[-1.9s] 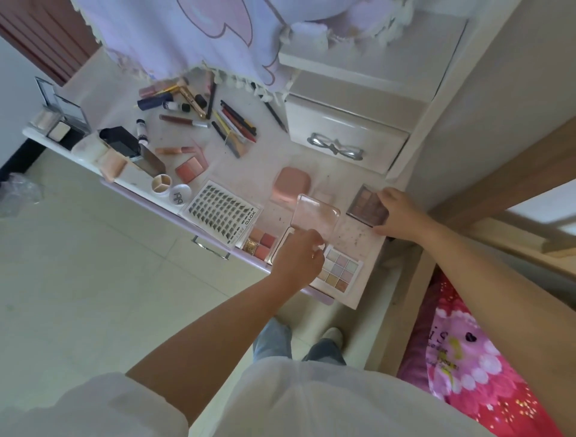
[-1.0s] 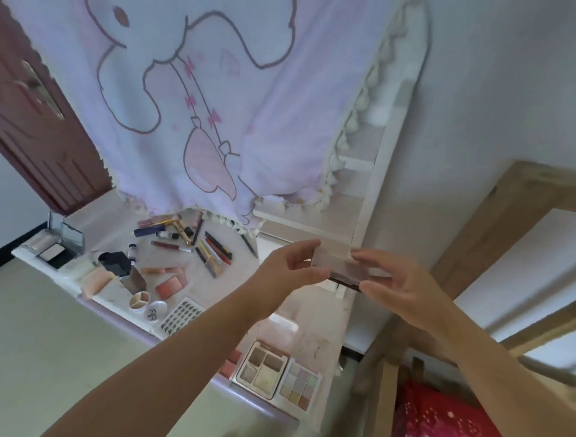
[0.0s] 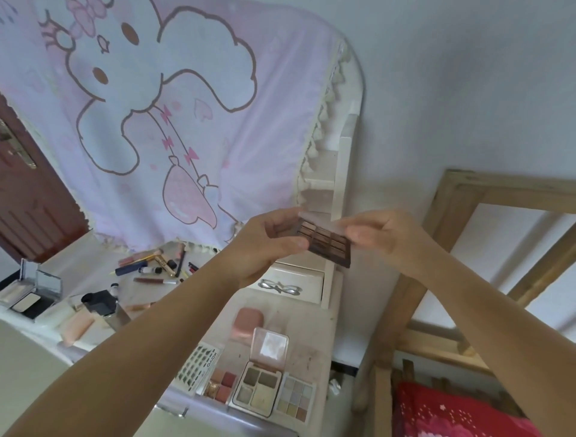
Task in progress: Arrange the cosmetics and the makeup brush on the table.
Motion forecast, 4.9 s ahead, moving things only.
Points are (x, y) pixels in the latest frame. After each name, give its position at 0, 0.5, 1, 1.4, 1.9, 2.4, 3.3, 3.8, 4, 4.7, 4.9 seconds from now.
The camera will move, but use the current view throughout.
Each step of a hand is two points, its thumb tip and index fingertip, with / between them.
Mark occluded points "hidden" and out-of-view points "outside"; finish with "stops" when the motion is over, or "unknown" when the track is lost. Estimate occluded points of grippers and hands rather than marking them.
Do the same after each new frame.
brown nine-pan eyeshadow palette: (324, 241) (321, 270) (312, 342) (316, 333) (313, 331) (306, 329) (297, 324) stops
small clear square compact: (275, 323) (275, 323) (275, 323) (275, 323) (275, 323) (275, 323) (274, 292) (254, 247) (247, 237) (271, 282) (279, 308)
left hand: (305, 249)/(316, 218) (294, 280)/(305, 252) (300, 359)/(295, 332) (266, 355)/(267, 342) (257, 355)/(261, 346) (245, 349)/(249, 345) (251, 297)/(256, 292) (252, 259)/(258, 238) (248, 251)/(252, 228) (260, 291)/(269, 278) (270, 312)/(275, 305)
right hand: (342, 233)/(324, 230) (358, 210)/(335, 247) (334, 324)/(330, 325) (335, 315)/(327, 321) (331, 315)/(325, 314) (318, 321)/(320, 315) (274, 307)/(273, 289) (257, 261)/(254, 238) (247, 249)/(244, 232) (289, 278)/(283, 271) (296, 301)/(289, 295)

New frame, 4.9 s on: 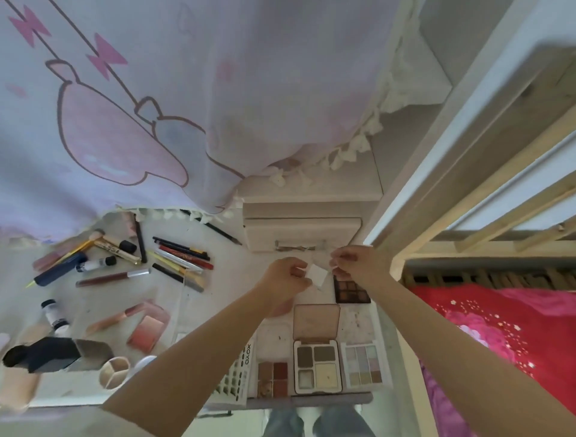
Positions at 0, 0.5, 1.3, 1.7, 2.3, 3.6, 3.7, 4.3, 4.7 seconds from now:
small clear square compact: (317, 274) (315, 293) hidden hidden (314, 295) stops
pink cushion compact: (282, 308) (282, 308) (270, 300) (272, 290) (270, 245) (293, 249) (293, 244) (274, 285) (284, 291)
left hand: (309, 284)/(306, 270) (300, 290)/(305, 299) (226, 299)/(233, 291) (218, 312)/(224, 300) (267, 272)/(260, 218) (272, 288)/(274, 227) (280, 293)/(275, 229) (272, 315)/(267, 277) (277, 313)/(269, 281)
right hand: (335, 261)/(330, 259) (328, 272)/(323, 272) (276, 322)/(267, 282) (277, 312)/(274, 278) (266, 279)/(252, 231) (304, 201)/(280, 213) (321, 170)/(294, 196) (291, 252)/(288, 261) (299, 257)/(306, 274)

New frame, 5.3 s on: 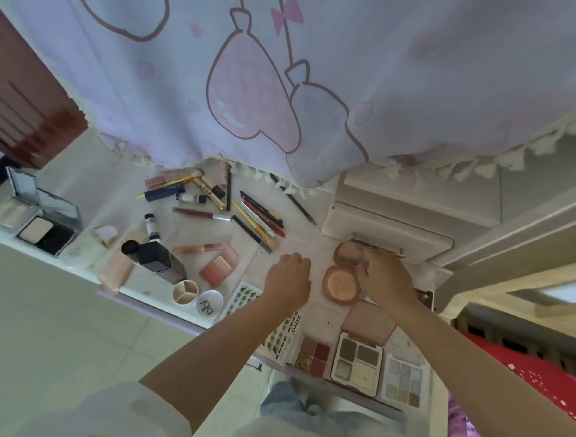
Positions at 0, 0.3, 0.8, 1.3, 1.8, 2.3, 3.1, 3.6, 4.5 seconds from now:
navy blue lipstick: (164, 192) (164, 192) (164, 192) (164, 192) (164, 192) (164, 192) (93, 144) (15, 102) (80, 139)
yellow-handled makeup brush: (183, 180) (183, 180) (183, 180) (183, 180) (178, 183) (235, 187) stops
left hand: (309, 275)/(305, 263) (224, 239)/(214, 209) (24, 204)/(26, 174) (63, 189)/(69, 166) (93, 173)/(107, 157) (140, 179)/(150, 178) (81, 141)/(92, 145) (22, 115)/(22, 109) (77, 149)/(83, 152)
right hand: (360, 261)/(356, 246) (260, 237)/(259, 204) (118, 201)/(130, 178) (150, 187)/(159, 180) (182, 178)/(185, 172) (203, 193)/(211, 187) (90, 148)/(98, 146) (44, 104)/(54, 91) (78, 132)/(80, 128)

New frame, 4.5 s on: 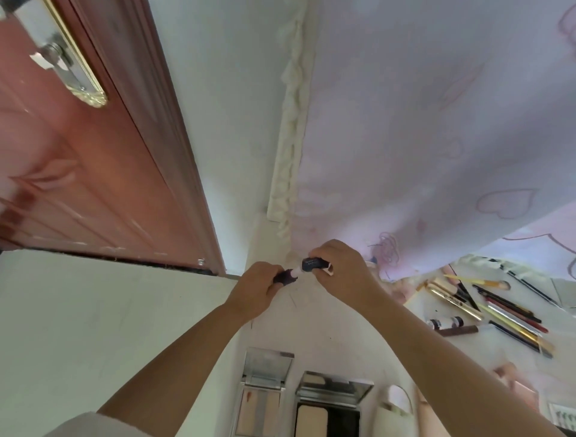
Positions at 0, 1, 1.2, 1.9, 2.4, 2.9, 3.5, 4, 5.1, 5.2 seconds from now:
navy blue lipstick: (299, 270) (286, 265) stops
pink lip gloss tube: (402, 290) (402, 290) (407, 295) (432, 318) (529, 260) outside outside outside outside outside
left hand: (280, 279)/(279, 278) (255, 289)/(261, 271) (292, 303)/(300, 287) (450, 318)/(432, 318) (563, 203)/(571, 280) outside outside outside outside outside
right hand: (317, 270)/(309, 260) (353, 305)/(356, 292) (395, 302)/(398, 289) (450, 325)/(465, 311) outside outside outside outside unknown

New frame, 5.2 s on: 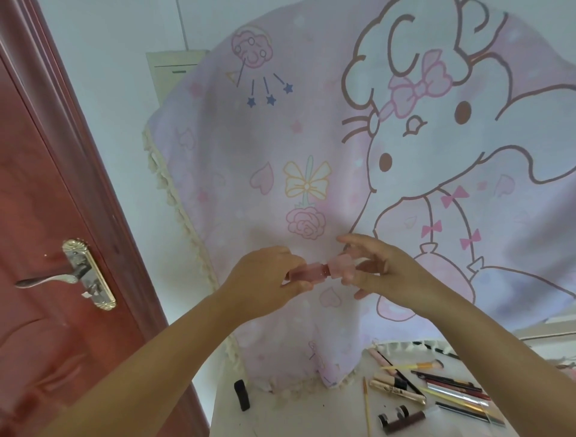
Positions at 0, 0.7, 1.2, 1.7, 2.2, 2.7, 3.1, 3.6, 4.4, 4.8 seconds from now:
pink lip gloss tube: (322, 270) (310, 287) (293, 319) (248, 413) (243, 415) stops
small white tube with black ends: (393, 415) (393, 415) (393, 415) (393, 415) (393, 415) (393, 415) (393, 415) (385, 420) (343, 332) (332, 320)
left hand: (314, 277)/(298, 277) (302, 296)/(283, 299) (286, 332)/(274, 336) outside/(211, 426) outside/(223, 435) outside/(224, 428) outside/(318, 426) outside/(318, 414) (324, 318)/(326, 342) (305, 297)/(308, 329)
right hand: (338, 267)/(334, 245) (325, 284)/(318, 272) (302, 325)/(297, 315) (247, 414)/(249, 420) (237, 414)/(243, 412) (255, 421)/(257, 399) (404, 436)/(397, 425) (386, 425)/(389, 415) (354, 316)/(356, 334) (354, 299)/(346, 303)

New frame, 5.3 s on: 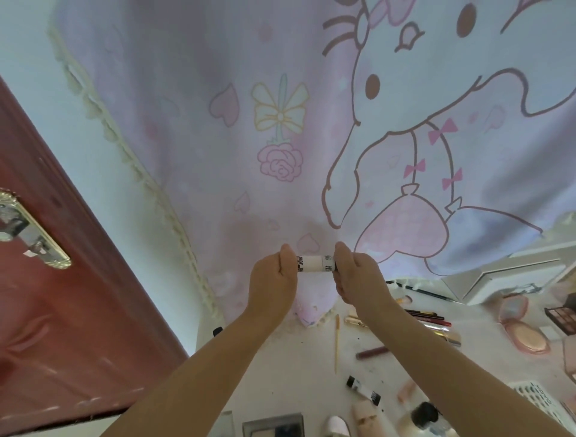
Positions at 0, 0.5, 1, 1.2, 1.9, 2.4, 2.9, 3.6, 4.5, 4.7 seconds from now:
small white tube with black ends: (315, 263) (315, 271) (317, 270) (315, 257) (294, 268) (292, 261) (294, 264) (296, 302) (241, 338) (240, 338)
left hand: (286, 242)/(291, 273) (283, 255)/(285, 282) (293, 255)/(297, 277) (296, 237)/(299, 270) (272, 244)/(272, 278) (268, 239)/(269, 275) (269, 244)/(272, 278) (265, 282)/(275, 320) (193, 405)/(207, 380) (193, 405)/(208, 380)
right hand: (333, 246)/(348, 270) (320, 253)/(331, 281) (333, 246)/(346, 283) (326, 236)/(345, 271) (298, 260)/(290, 262) (304, 262)/(295, 258) (301, 264)/(297, 242) (285, 313)/(283, 307) (238, 338)/(241, 334) (237, 337)/(239, 335)

